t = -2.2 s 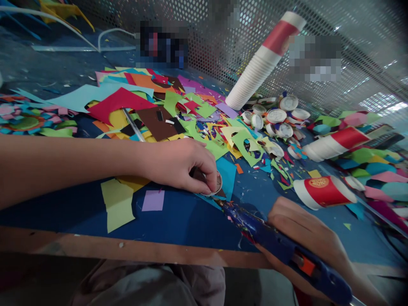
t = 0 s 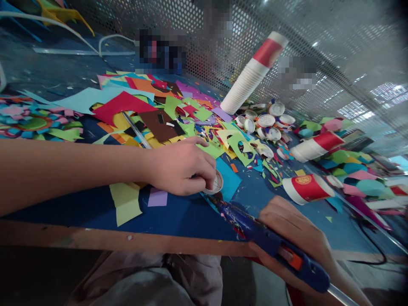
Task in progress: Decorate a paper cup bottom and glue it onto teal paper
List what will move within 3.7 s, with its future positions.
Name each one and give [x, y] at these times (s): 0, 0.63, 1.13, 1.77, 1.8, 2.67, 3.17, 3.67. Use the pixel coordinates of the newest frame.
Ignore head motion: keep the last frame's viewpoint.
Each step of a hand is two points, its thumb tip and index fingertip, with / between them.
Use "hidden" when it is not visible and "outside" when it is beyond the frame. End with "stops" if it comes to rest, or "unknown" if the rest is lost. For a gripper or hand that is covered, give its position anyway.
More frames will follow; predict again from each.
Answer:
blue hot glue gun: [268, 240] [268, 241] [272, 245] stops

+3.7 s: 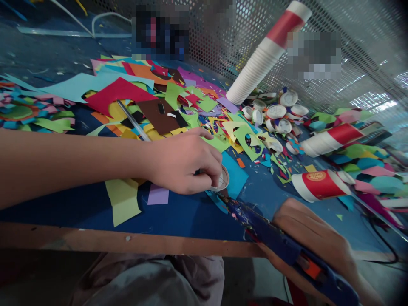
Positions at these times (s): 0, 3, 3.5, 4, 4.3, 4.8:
blue hot glue gun: [284, 247] [370, 258] [364, 249] stops
teal paper rectangle: [233, 178] [233, 178] [233, 178] [233, 178] [233, 178] [231, 189]
left hand: [207, 175]/[211, 192] [213, 156]/[215, 165] [215, 156]/[217, 163] [225, 155]/[225, 160] [212, 170]/[224, 162] [205, 190]/[221, 193]
right hand: [265, 232]/[271, 239] [336, 227]/[332, 227] [360, 233]/[361, 234] unknown

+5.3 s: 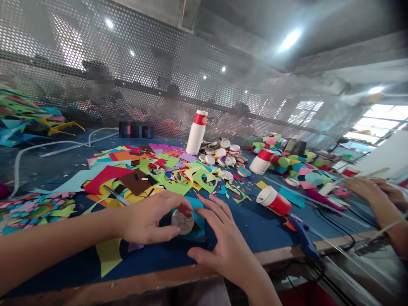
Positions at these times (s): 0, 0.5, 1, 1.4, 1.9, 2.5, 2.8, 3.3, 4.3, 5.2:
teal paper rectangle: [194, 218] [196, 218] [193, 218] [193, 218] [193, 218] [193, 218] [193, 218] [186, 217] [170, 222] [172, 222]
left hand: [177, 231]/[190, 215] [180, 231]/[191, 209] [180, 231]/[192, 208] [180, 230]/[190, 210] [198, 200]/[191, 201] [170, 174]/[151, 199] [160, 203]/[168, 194] [159, 210]/[168, 213] [157, 205]/[163, 210] [171, 246]/[175, 232]
right hand: [185, 255]/[192, 214] [190, 250]/[193, 205] [194, 244]/[196, 203] [206, 227]/[197, 201] [218, 209]/[204, 179] [230, 214]/[229, 187] [199, 233]/[190, 226] [191, 243]/[187, 242] [198, 227]/[189, 236] [198, 233]/[184, 224]

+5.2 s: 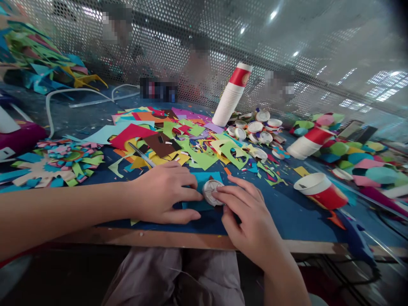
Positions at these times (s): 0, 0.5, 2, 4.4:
left hand: [199, 214]/[202, 201] [196, 201]/[201, 195] [210, 242]/[207, 222] unknown
right hand: [228, 207]/[212, 195] [228, 206]/[213, 197] [225, 208]/[213, 201] [248, 215]/[242, 208]

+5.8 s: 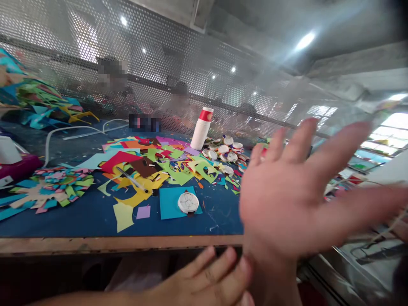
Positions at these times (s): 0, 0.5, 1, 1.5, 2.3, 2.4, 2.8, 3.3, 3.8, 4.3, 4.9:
dark red scissors: hidden hidden hidden hidden [226, 153] [223, 152] [215, 154] [217, 156] [220, 158] [228, 161] [224, 151]
left hand: outside/[247, 279] [154, 143]/[154, 132] [152, 147]/[152, 144] [143, 135]/[140, 132] [136, 134]/[133, 129] [136, 135]/[134, 129] [136, 135]/[134, 129] [137, 137]/[135, 130] [138, 137]/[136, 131] [134, 136]/[131, 129] [137, 137]/[134, 132]

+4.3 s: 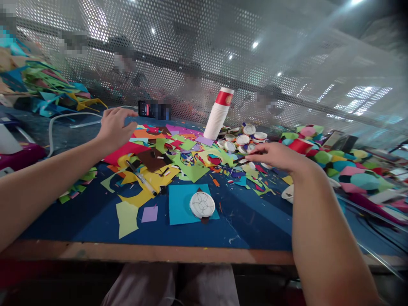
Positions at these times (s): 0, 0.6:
dark red scissors: [251, 155] [249, 143]
right hand: [245, 157]/[252, 156] [257, 122]/[264, 131]

